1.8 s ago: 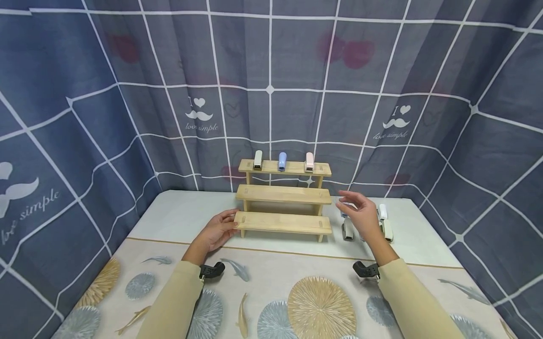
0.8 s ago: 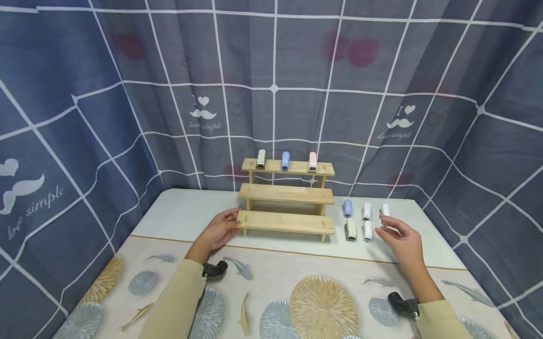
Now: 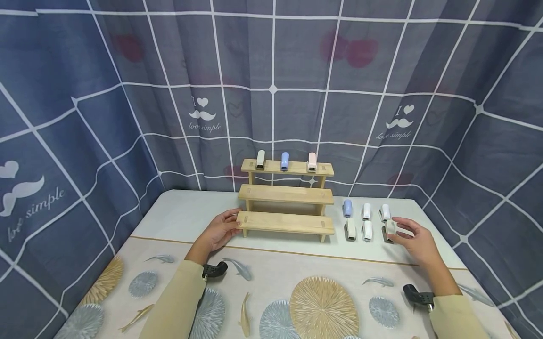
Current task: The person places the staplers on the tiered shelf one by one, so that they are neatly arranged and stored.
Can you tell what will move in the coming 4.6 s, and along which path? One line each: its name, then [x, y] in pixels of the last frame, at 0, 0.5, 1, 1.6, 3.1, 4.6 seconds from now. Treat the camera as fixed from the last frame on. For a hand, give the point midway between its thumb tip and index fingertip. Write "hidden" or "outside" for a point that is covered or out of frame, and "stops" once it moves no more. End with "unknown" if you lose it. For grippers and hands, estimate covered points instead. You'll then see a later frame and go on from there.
cream mini stapler: [389, 231] [389, 231] [389, 230] [389, 229] [381, 227] [345, 224]
right hand: [391, 228] [391, 228] [389, 228] [388, 230] [380, 229] [344, 225]

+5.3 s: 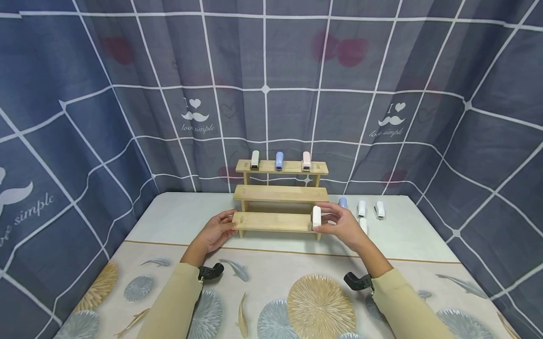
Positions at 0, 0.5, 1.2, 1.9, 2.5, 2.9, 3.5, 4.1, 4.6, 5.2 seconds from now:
cream mini stapler: [316, 218] [299, 211] [268, 197] [254, 187] stops
right hand: [314, 219] [296, 212] [264, 197] [251, 187] [251, 187] [251, 187] [260, 190] [285, 201] [305, 209] [335, 214]

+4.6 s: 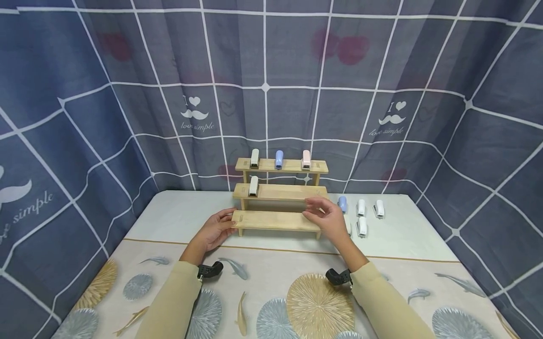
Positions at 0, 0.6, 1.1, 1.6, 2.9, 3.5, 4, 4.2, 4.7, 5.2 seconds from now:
white mini stapler: [362, 226] [362, 226] [362, 226] [362, 226] [360, 225] [361, 225] [361, 222] [360, 222] [350, 219] [335, 214]
right hand: [304, 208] [335, 213] [356, 216] [362, 220] [358, 226] [358, 224] [360, 223] [359, 223] [348, 218] [333, 214]

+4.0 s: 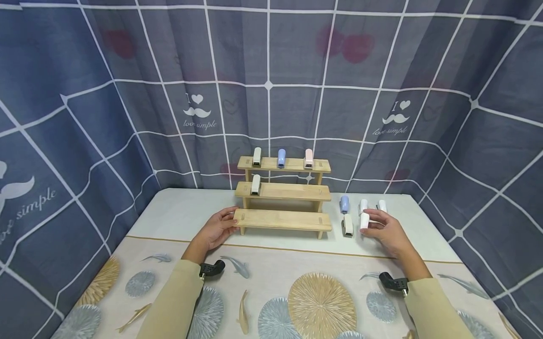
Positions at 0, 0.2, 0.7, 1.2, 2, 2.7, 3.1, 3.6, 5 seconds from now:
white mini stapler: [364, 222] [362, 222] [353, 219] [338, 213] [305, 203] [284, 189] [280, 186] stops
right hand: [363, 223] [361, 223] [351, 218] [335, 213] [302, 204] [282, 191] [277, 187] [277, 188] [291, 194]

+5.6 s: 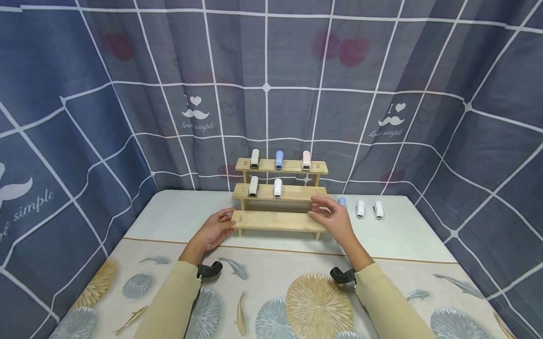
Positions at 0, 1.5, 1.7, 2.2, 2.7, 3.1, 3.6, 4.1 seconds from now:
cream mini stapler: [345, 226] [345, 226] [345, 226] [345, 224] [344, 224] [344, 223] [343, 220] [339, 214]
right hand: [310, 208] [344, 221] [344, 221] [343, 225] [342, 225] [342, 223] [343, 221] [337, 214]

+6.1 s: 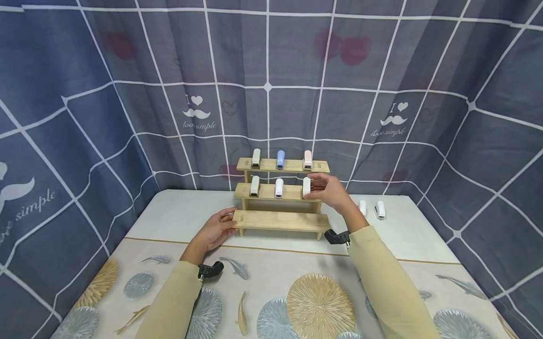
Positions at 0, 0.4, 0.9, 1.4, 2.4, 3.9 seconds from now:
right hand: [305, 187] [307, 188] [307, 188] [316, 188] [365, 200] [382, 209]

